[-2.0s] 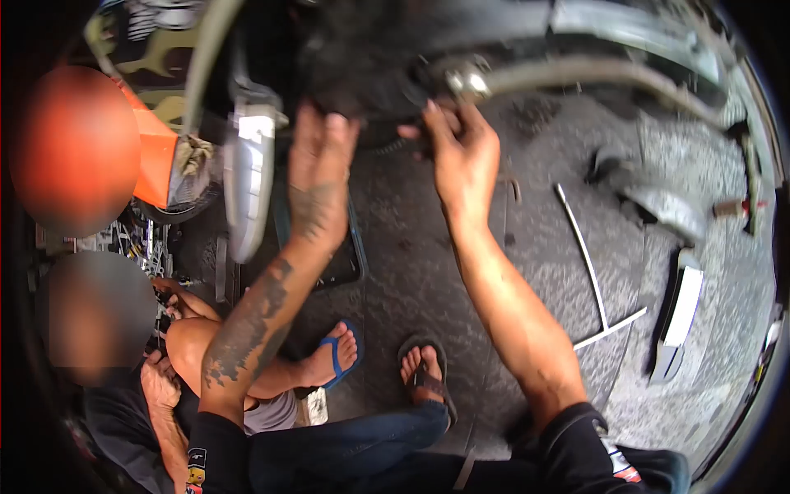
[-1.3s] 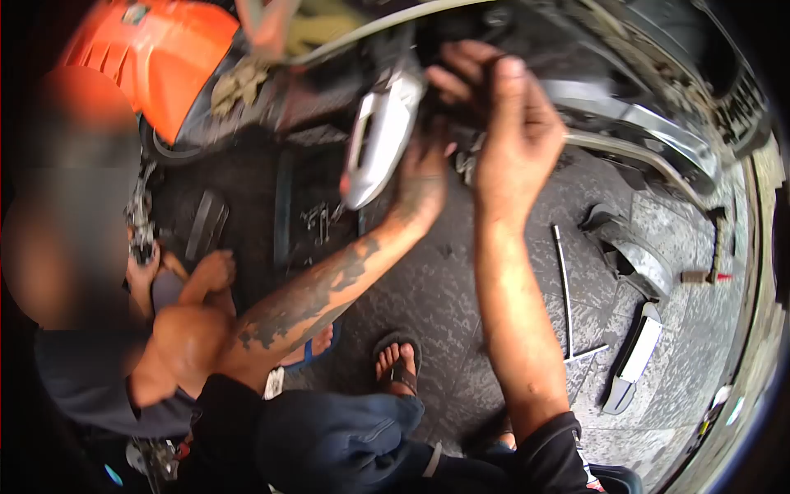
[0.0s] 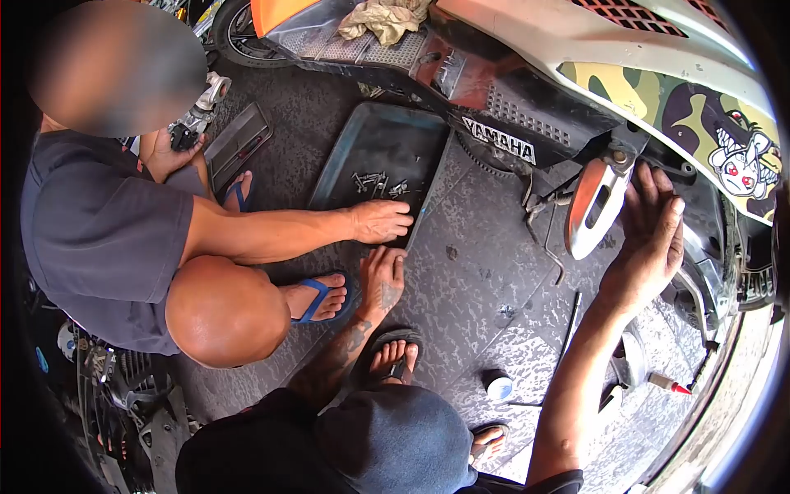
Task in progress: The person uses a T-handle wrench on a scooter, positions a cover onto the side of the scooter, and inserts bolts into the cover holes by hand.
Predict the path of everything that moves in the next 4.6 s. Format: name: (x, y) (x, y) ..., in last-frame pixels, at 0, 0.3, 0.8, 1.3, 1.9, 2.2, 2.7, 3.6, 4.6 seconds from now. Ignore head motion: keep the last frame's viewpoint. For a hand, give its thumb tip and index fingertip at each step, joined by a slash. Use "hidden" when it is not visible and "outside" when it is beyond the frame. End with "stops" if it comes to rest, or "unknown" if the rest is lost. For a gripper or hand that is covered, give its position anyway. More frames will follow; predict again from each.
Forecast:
short silver bolt: hidden hidden hidden (462, 248) (518, 218) (529, 206) (528, 213) (571, 172) (563, 184)
long silver bolt: (379, 188) (379, 188) (421, 212) (480, 250) (530, 238) (539, 222) (536, 225) hidden hidden
left hand: (402, 257)/(404, 254) (393, 247)/(394, 244) (375, 204)/(368, 198) (465, 260)/(478, 261) (517, 228)/(526, 238) (532, 217)/(540, 216) (540, 215)/(547, 212) (574, 175)/(567, 198) (567, 151)/(577, 164)

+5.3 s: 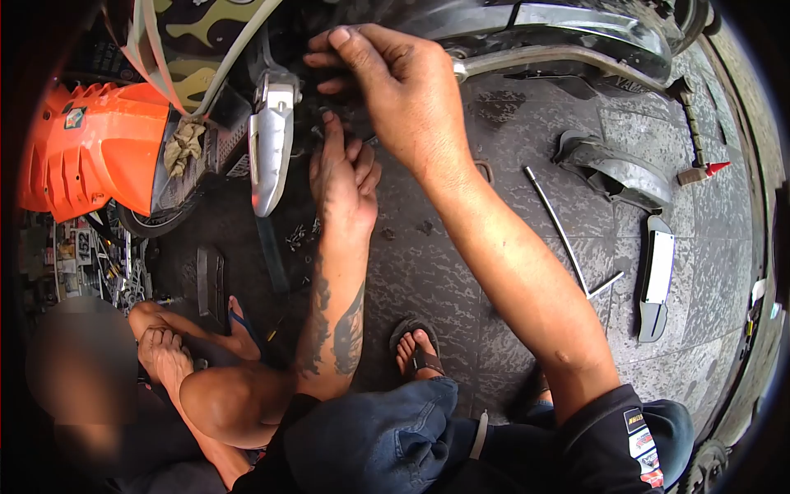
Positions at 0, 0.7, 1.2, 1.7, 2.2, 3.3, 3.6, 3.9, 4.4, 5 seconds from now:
short silver bolt: (327, 117) (316, 92) hidden hidden hidden hidden hidden hidden hidden hidden
long silver bolt: hidden (348, 134) (369, 182) (382, 74) (405, 93) outside outside outside hidden hidden
left hand: (322, 117)/(345, 130) (326, 81)/(379, 95) (368, 87)/(383, 101) (378, 92)/(396, 102) (394, 87)/(411, 107) (369, 61)/(415, 101) (369, 61)/(416, 99) (366, 64)/(416, 102) (362, 84)/(401, 111) (347, 297)/(356, 298)
right hand: (340, 38)/(323, 50) (356, 161)/(365, 142) (393, 177)/(390, 172) (381, 121)/(393, 132) (412, 144)/(422, 149) (506, 27)/(510, 68) outside/(493, 28) (490, 5)/outside outside (507, 12)/(519, 25)

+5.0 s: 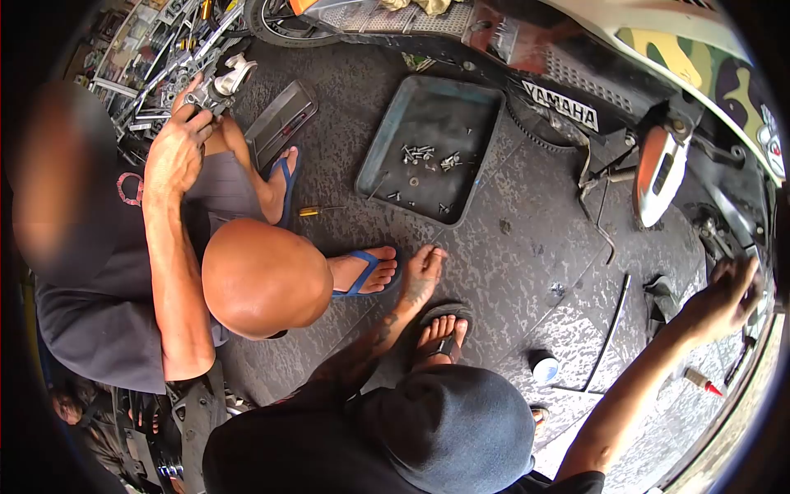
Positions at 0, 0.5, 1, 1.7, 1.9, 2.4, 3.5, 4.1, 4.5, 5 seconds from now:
short silver bolt: hidden hidden hidden hidden hidden hidden hidden (510, 278) (443, 219) (422, 187)
left hand: (440, 250)/(446, 257) (433, 215)/(435, 212) (421, 171)/(419, 164) (436, 198)/(434, 193) (440, 194)/(437, 188) (444, 198)/(441, 190) (449, 204)/(445, 193) (501, 285)/(503, 274) (438, 229)/(438, 223) (423, 200)/(421, 195)
right hand: (755, 258)/(750, 263) (601, 262)/(593, 269) (556, 271)/(550, 276) (562, 287)/(555, 292) (561, 289)/(553, 295) (555, 291)/(550, 295) (551, 295)/(544, 296) (525, 296)/(529, 284) (493, 296)/(493, 287) (493, 294)/(489, 289)

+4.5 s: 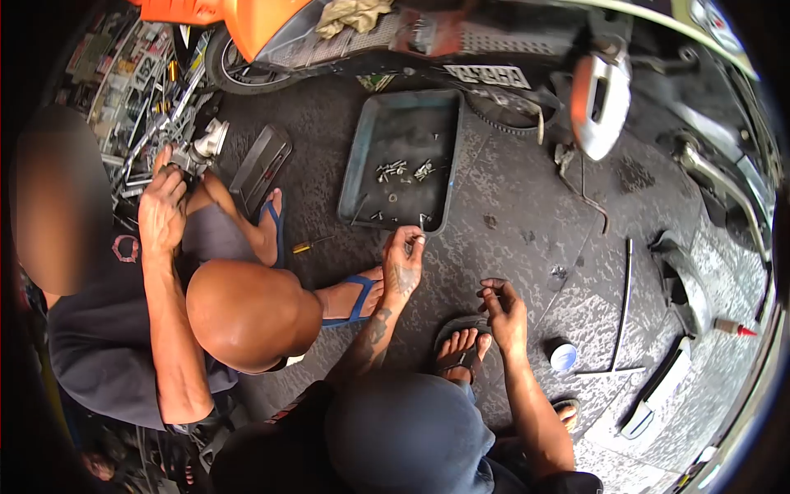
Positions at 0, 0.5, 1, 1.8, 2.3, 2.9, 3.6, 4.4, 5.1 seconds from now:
medium silver bolt: hidden hidden (356, 190) (515, 273) (523, 278) (532, 277) (589, 258) hidden hidden
short silver bolt: (422, 226) (398, 200) hidden hidden hidden (474, 231) (587, 230) (639, 149) (641, 146)
left hand: (420, 237)/(418, 231) (401, 213)/(398, 208) (345, 210)/(348, 202) (476, 274)/(479, 269) (427, 218)/(426, 213) (460, 239)/(466, 227) (579, 235)/(577, 223) (639, 117)/(629, 132) (633, 112)/(624, 127)
right hand: (487, 291)/(487, 283) (487, 290)/(484, 286) (490, 288)/(488, 285) (515, 281)/(508, 278) (527, 293)/(531, 273) (526, 289)/(537, 259) (585, 250)/(589, 245) (635, 161)/(638, 155) (641, 155)/(645, 152)

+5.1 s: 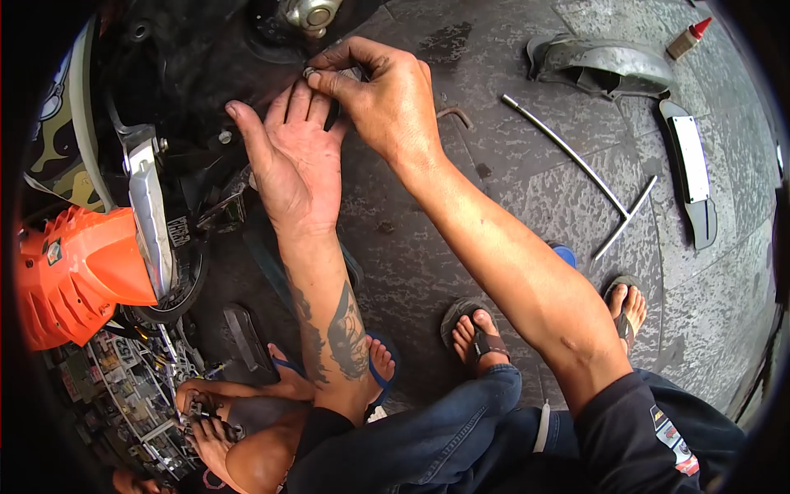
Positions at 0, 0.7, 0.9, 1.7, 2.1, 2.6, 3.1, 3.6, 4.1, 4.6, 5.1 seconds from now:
medium silver bolt: hidden hidden hidden hidden hidden hidden (446, 183) (321, 70) hidden hidden hidden
short silver bolt: (309, 74) (314, 104) (314, 99) (317, 76) (309, 69) (317, 67) (310, 74) (310, 74) (310, 74) (310, 74) hidden
left hand: (221, 110)/(306, 71) (214, 133)/(279, 97) (219, 114)/(292, 90) (215, 106)/(298, 77) (213, 107)/(299, 71) (217, 109)/(302, 76) (220, 109)/(305, 79) (218, 99)/(304, 73) (220, 104)/(306, 74) (220, 104)/(306, 75) (216, 109)/(280, 82)
right hand: (324, 76)/(328, 64) (313, 77)/(321, 72) (310, 77)/(320, 71) (326, 58)/(317, 92) (306, 74)/(322, 81) (326, 67)/(327, 87) (428, 200)/(439, 152) (340, 112)/(334, 78) (100, 106)/(95, 59) (94, 87)/(95, 72) (118, 86)/(116, 69)

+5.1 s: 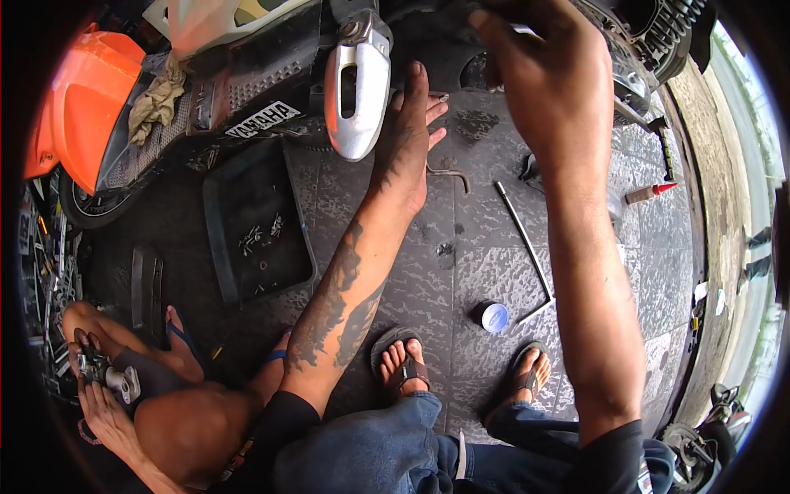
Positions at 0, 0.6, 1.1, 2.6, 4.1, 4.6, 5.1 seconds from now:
medium silver bolt: hidden outside hidden hidden (269, 272) (269, 272) hidden
silver flange bolt: hidden hidden hidden hidden (319, 290) (336, 274) (478, 149)
left hand: (417, 70)/(411, 81) (417, 63)/(405, 81) (417, 59)/(396, 45) (328, 227)/(322, 214) (321, 297)/(326, 291) (320, 287)/(335, 277) (400, 166)/(414, 150)
right hand: (485, 14)/(495, 6) (470, 7)/outside outside/(456, 14) (410, 268)/(413, 268) (340, 286)/(336, 273) (346, 285)/(349, 277) (474, 181)/(480, 164)

